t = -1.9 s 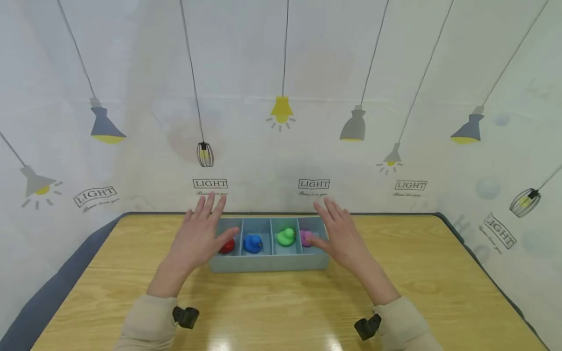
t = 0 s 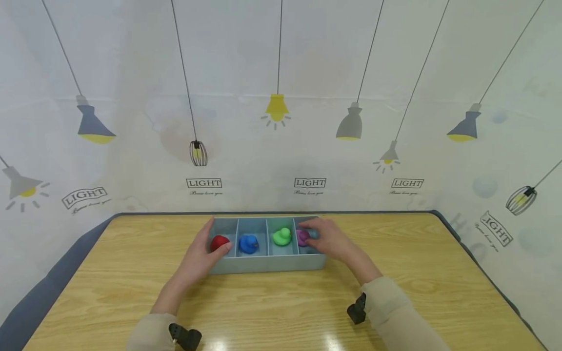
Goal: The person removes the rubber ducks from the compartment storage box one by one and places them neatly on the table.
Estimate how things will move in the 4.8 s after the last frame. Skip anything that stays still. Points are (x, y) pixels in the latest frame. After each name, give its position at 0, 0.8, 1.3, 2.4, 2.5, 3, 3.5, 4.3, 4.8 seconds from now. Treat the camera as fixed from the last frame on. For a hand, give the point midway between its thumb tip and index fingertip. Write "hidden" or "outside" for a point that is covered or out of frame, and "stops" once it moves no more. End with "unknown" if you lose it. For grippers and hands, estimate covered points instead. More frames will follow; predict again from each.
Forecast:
pink rubber duck: (303, 237) (303, 238) (304, 239) (325, 216) (328, 217) (337, 227) (337, 239) stops
right hand: (301, 231) (301, 234) (302, 235) (323, 217) (326, 217) (335, 226) (335, 235) (333, 237) (327, 221)

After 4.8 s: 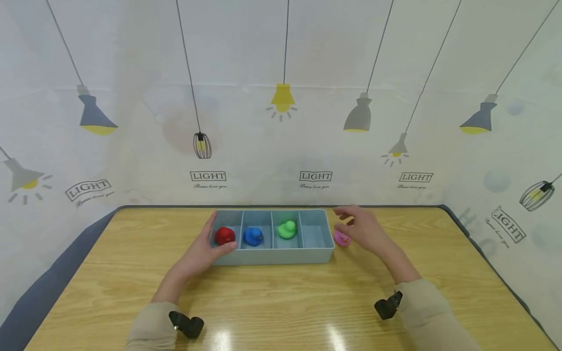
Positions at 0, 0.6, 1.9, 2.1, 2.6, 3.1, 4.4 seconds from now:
green rubber duck: (287, 230) (287, 230) (287, 230) (287, 231) (287, 234) (285, 235) (324, 215)
right hand: (333, 216) (291, 213) (285, 225) (285, 225) (288, 228) (285, 231) (321, 215)

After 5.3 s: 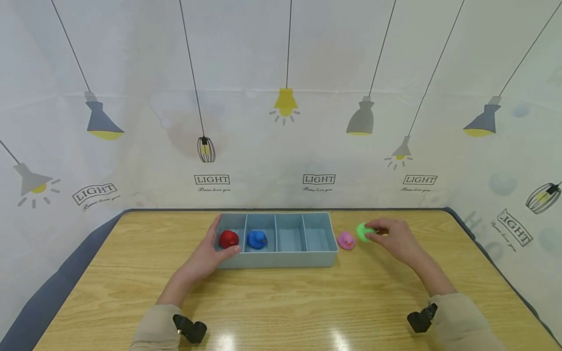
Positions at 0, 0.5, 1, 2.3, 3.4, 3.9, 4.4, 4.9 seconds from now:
right hand: (362, 229) (367, 233) (365, 235) (336, 214) (257, 227) (258, 230) stops

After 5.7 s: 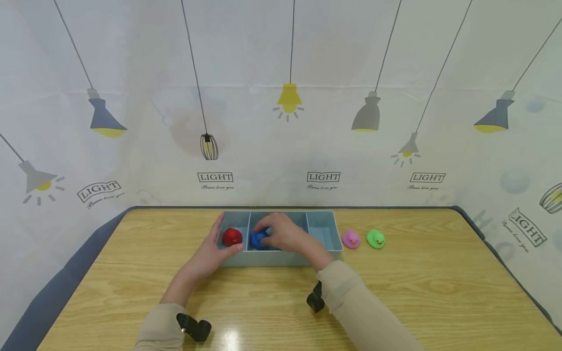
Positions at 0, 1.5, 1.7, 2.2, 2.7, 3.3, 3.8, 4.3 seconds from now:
blue rubber duck: (259, 239) (286, 223) (300, 221) (339, 221) (360, 225) (390, 228) (397, 233) (400, 237)
right hand: (259, 235) (287, 220) (300, 219) (336, 218) (357, 222) (385, 223) (392, 229) (394, 233)

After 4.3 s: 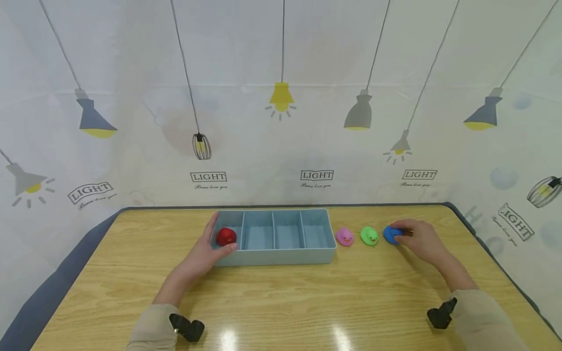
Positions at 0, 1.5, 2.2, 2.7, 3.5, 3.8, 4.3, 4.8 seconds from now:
right hand: (387, 230) (319, 212) (256, 222) (230, 222) (225, 232) (226, 231) (225, 234) (224, 236)

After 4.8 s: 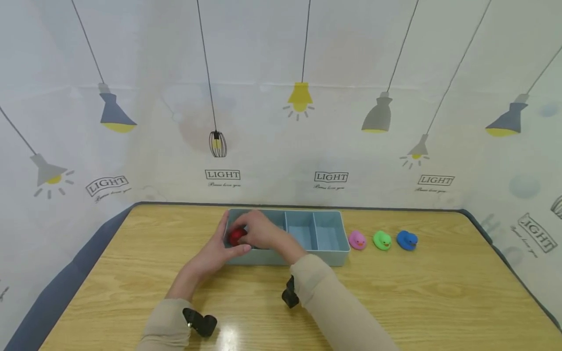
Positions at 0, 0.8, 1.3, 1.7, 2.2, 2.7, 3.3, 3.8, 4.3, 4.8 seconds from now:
red rubber duck: (238, 236) (237, 232) (238, 229) (254, 221) (282, 220) (319, 221) (374, 227) (411, 228) (428, 235) (435, 237)
right hand: (237, 234) (234, 227) (238, 224) (253, 216) (282, 215) (317, 216) (371, 222) (406, 222) (423, 229) (429, 232)

